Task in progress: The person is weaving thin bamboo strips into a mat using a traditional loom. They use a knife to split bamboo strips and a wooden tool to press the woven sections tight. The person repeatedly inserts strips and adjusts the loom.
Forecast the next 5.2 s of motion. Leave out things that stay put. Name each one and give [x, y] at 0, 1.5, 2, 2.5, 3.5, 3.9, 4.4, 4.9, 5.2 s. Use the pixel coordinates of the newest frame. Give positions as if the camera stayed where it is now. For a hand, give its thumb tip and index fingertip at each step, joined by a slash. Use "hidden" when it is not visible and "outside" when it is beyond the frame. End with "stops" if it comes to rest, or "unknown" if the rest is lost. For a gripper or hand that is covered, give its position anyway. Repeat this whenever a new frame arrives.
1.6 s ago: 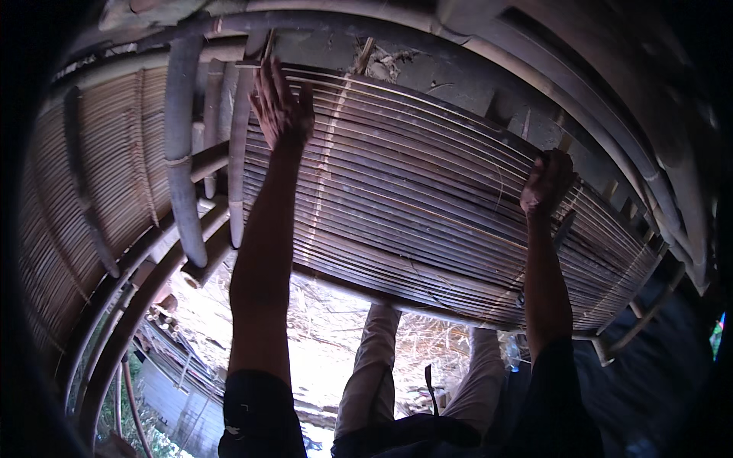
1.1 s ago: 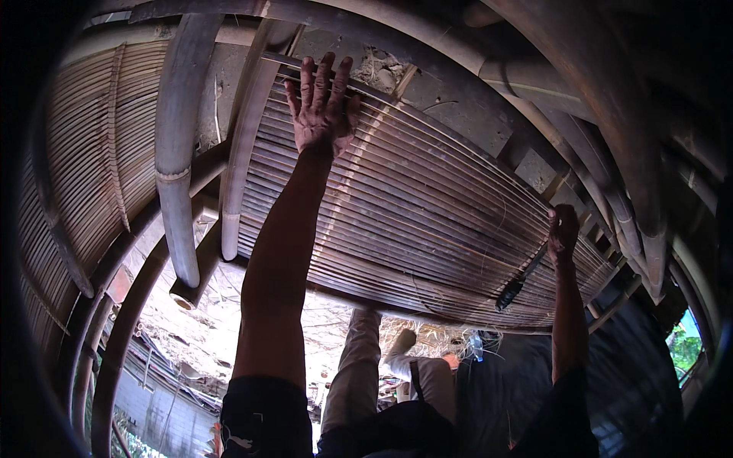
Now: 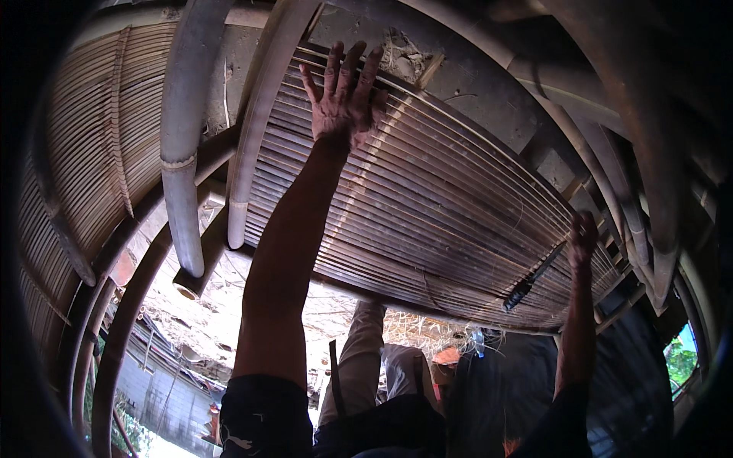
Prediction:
black-handled knife: [533, 277] [540, 272] [453, 344] [408, 389] [339, 441] outside outside outside outside
long split bamboo strip: [475, 135] [555, 154] [471, 207] outside outside outside outside outside outside
left hand: [385, 90]/[382, 50] [467, 41]/[477, 51] [334, 223]/[331, 189] outside outside outside outside outside outside
right hand: [572, 215]/[574, 210] [505, 279]/[524, 282] [424, 347]/[433, 340] [367, 395]/[367, 397] [325, 428]/[327, 423] outside/[360, 453] outside [375, 456]/[380, 456] [373, 455]/[384, 457]

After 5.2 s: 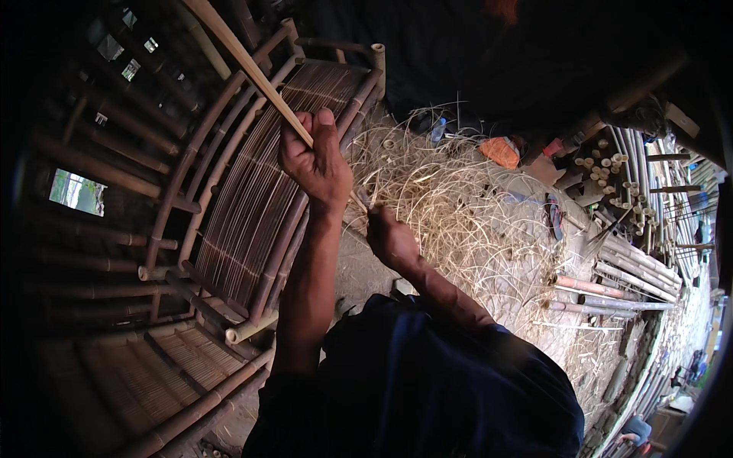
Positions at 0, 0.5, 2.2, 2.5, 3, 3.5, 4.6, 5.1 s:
black-handled knife: [365, 203] [366, 222] [442, 246] [426, 236] [465, 234] [448, 285] [459, 263] [379, 239]
long split bamboo strip: [307, 140] [296, 168] [345, 260] [335, 262] [343, 284] [277, 152] [247, 225] [222, 396]
left hand: [324, 113]/[320, 133] [295, 128]/[299, 144] [85, 328]/[86, 299] [90, 316]/[94, 294] [88, 300]/[97, 284] [191, 122]/[211, 126] [78, 290]/[105, 274] [149, 438]/[178, 386]
right hand: [374, 231]/[376, 214] [375, 245]/[376, 227] [444, 262]/[446, 260] [438, 260]/[440, 252] [463, 254]/[466, 253] [445, 299]/[445, 302] [454, 281]/[457, 282] [386, 289]/[399, 263]

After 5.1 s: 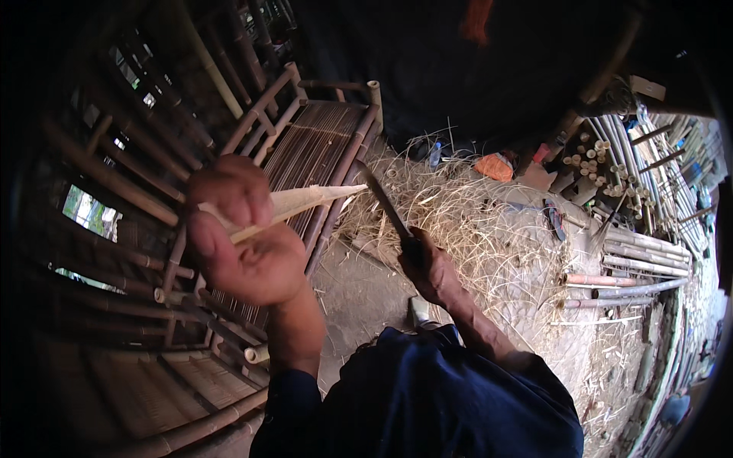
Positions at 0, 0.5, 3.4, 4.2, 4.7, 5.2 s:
black-handled knife: [393, 215] [334, 195] hidden hidden hidden [445, 181]
long split bamboo strip: [292, 202] [281, 210] [353, 132] [360, 154] [294, 158] [275, 127]
left hand: [188, 254]/[244, 217] [211, 217]/[248, 212] unknown
right hand: [404, 259]/[412, 236] [358, 243]/[370, 215] [348, 126]/[365, 117] [343, 159]/[358, 153] [297, 188]/[317, 163] [434, 224]/[442, 203]

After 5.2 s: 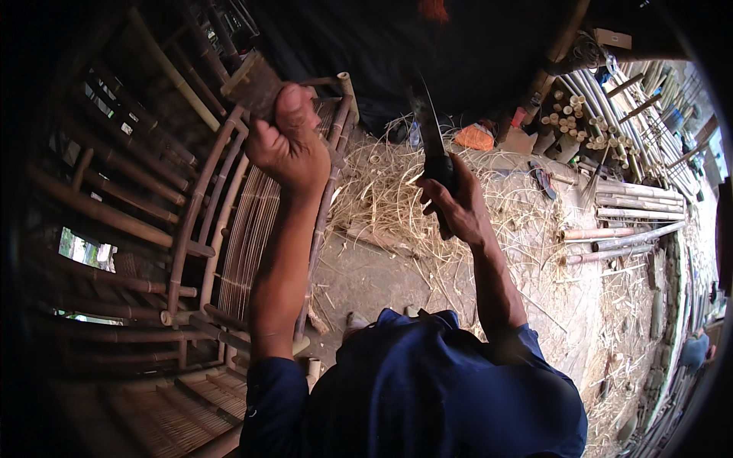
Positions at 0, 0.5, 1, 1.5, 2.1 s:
black-handled knife: [431, 140] [500, 125] [453, 114] [436, 118] [465, 99]
long split bamboo strip: [269, 101] [389, 90] [416, 104] [420, 102] [453, 115]
left hand: [291, 94]/[310, 103] [410, 103]/[415, 96] [392, 78]/[408, 113] [402, 82]/[408, 114] [287, 49]/outside
right hand: [427, 180]/[431, 162] [490, 197]/[512, 144] [471, 207]/[494, 134] [465, 213]/[478, 145] [495, 198]/[499, 135]

